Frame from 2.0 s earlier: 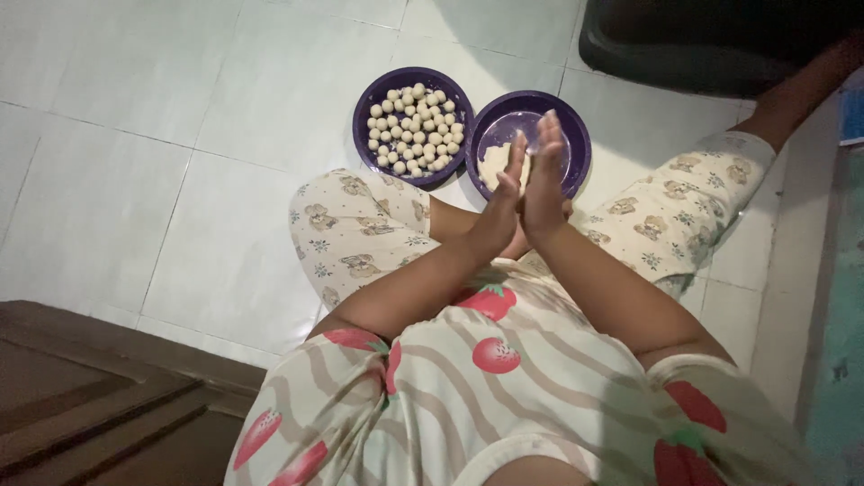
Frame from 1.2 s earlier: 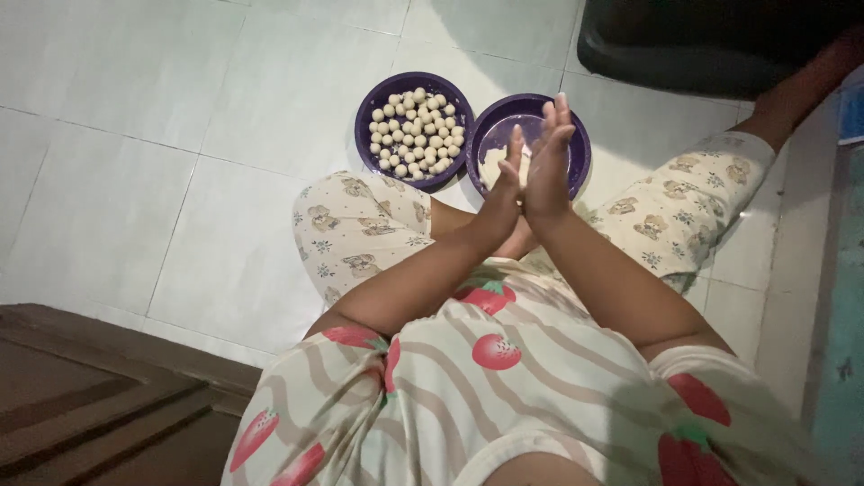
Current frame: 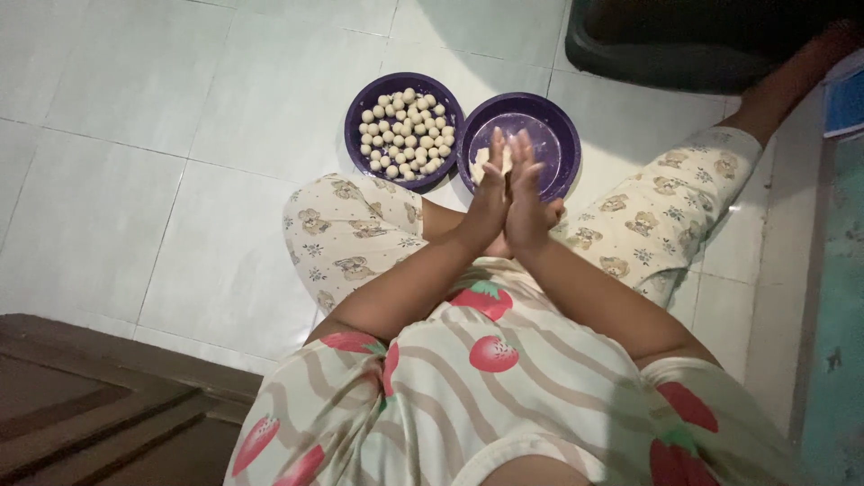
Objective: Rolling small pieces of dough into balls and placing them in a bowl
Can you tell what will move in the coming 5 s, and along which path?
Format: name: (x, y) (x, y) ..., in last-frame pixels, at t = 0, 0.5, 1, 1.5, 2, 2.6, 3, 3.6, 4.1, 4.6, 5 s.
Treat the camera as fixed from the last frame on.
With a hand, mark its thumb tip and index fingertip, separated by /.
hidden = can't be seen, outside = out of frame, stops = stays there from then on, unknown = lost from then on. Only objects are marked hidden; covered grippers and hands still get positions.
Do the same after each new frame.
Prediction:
left hand: (488, 163)/(502, 128) (490, 165)/(501, 130) (493, 167)/(504, 134) (499, 172)/(512, 134) (491, 161)/(507, 125) (473, 161)/(483, 135) (474, 160)/(482, 138) (501, 177)/(506, 160) (490, 162)/(494, 156) (489, 193)/(491, 191) (496, 184)/(491, 181)
right hand: (553, 160)/(543, 119) (559, 154)/(546, 113) (564, 149)/(551, 110) (515, 139)/(548, 149) (535, 151)/(552, 129) (522, 154)/(522, 134) (522, 160)/(518, 136) (531, 139)/(526, 118) (495, 181)/(500, 158) (490, 173)/(490, 152) (512, 157)/(516, 146)

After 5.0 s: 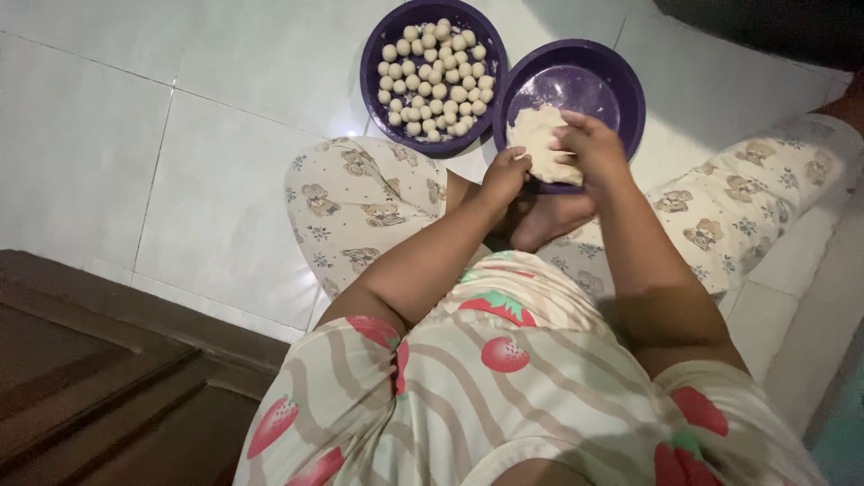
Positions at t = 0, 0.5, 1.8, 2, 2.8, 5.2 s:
small dough ball: hidden hidden (593, 150) (591, 130) hidden hidden
left hand: (529, 157)/(524, 151) (532, 172)/(532, 154) (553, 193)/(554, 164) (549, 173)/(550, 141) (538, 122)/(577, 116) (540, 147)/(547, 95)
right hand: (557, 136)/(563, 118) (553, 181)/(576, 157) (584, 154)/(589, 143) (592, 146)/(601, 116) (575, 134)/(592, 98) (611, 154)/(599, 106)

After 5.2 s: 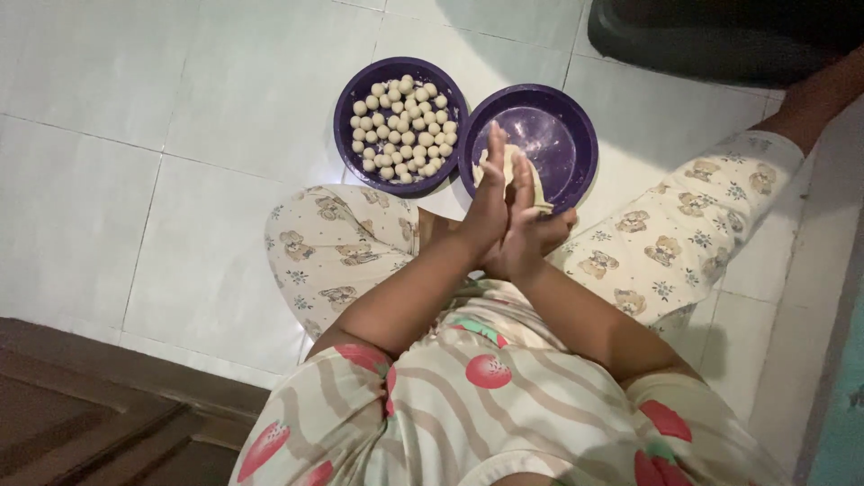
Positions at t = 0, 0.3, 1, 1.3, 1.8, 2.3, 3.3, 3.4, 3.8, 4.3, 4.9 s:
small dough ball: hidden hidden hidden hidden hidden hidden (498, 201) (491, 198) (495, 188) (515, 174) (516, 178)
left hand: (496, 177)/(499, 131) (490, 190)/(512, 138) (508, 199)/(519, 150) (495, 181)/(501, 137) (504, 192)/(514, 152) (477, 179)/(501, 138) (487, 163)/(523, 177) (474, 153)/(517, 165) (449, 143)/(514, 145) (507, 166)/(521, 169) (506, 163)/(523, 169)
right hand: (567, 178)/(547, 137) (556, 172)/(576, 129) (577, 181)/(575, 124) (571, 182)/(556, 143) (558, 173)/(567, 128) (574, 196)/(547, 151) (534, 165)/(532, 155) (525, 171)/(529, 170) (485, 202)/(498, 177) (506, 190)/(522, 159) (504, 191)/(521, 165)

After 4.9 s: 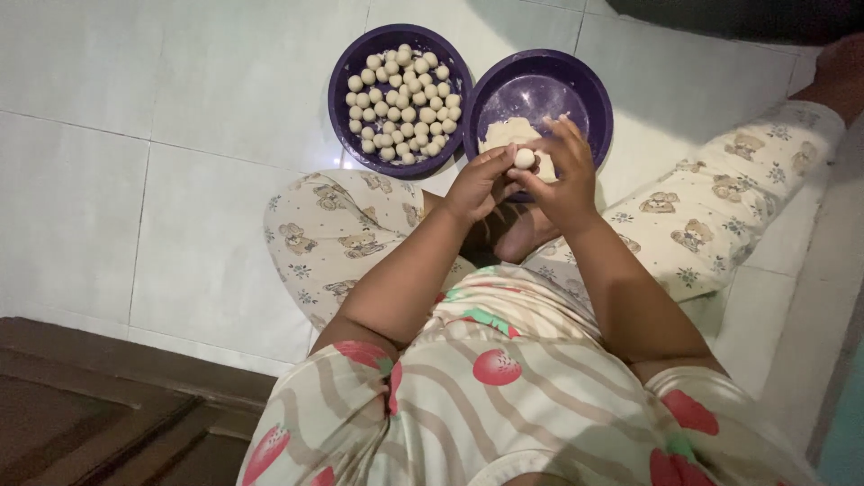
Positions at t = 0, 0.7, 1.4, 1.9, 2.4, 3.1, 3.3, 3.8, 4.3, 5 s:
small piece of dough: hidden hidden hidden hidden hidden (537, 168) (541, 174) (554, 171) (514, 170) hidden
left hand: (513, 142)/(532, 148) (509, 141)/(533, 148) (518, 168)/(515, 168) (526, 171)/(520, 168) (524, 190)/(523, 169) (525, 204)/(528, 167) (526, 205)/(528, 171) (528, 204)/(529, 165) (494, 131)/(515, 131) (503, 154)/(515, 127)
right hand: (511, 172)/(529, 144) (511, 167)/(530, 140) (541, 166)/(553, 142) (553, 161)/(554, 140) (539, 183)/(547, 168) (527, 173)/(536, 160) (535, 175)/(537, 167) (556, 168)/(556, 160) (519, 172)/(524, 156) (552, 162)/(541, 126)

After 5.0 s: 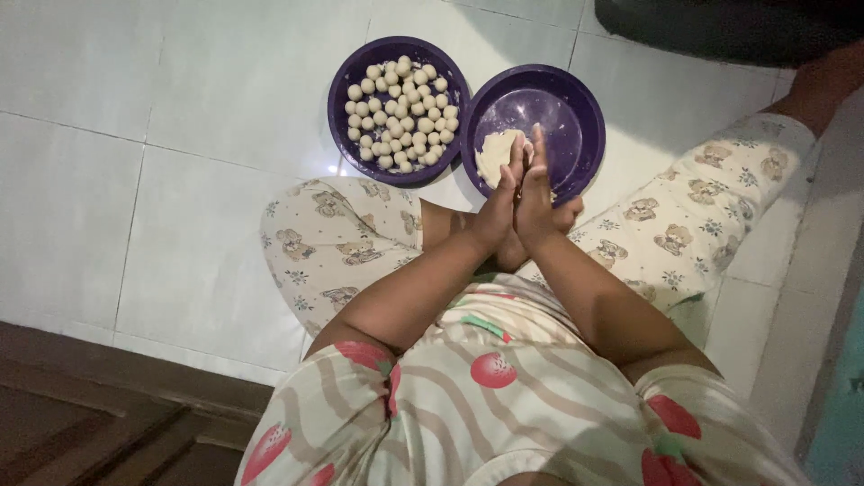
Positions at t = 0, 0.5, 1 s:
left hand: (502, 162)/(514, 136) (488, 167)/(508, 139) (481, 166)/(518, 138)

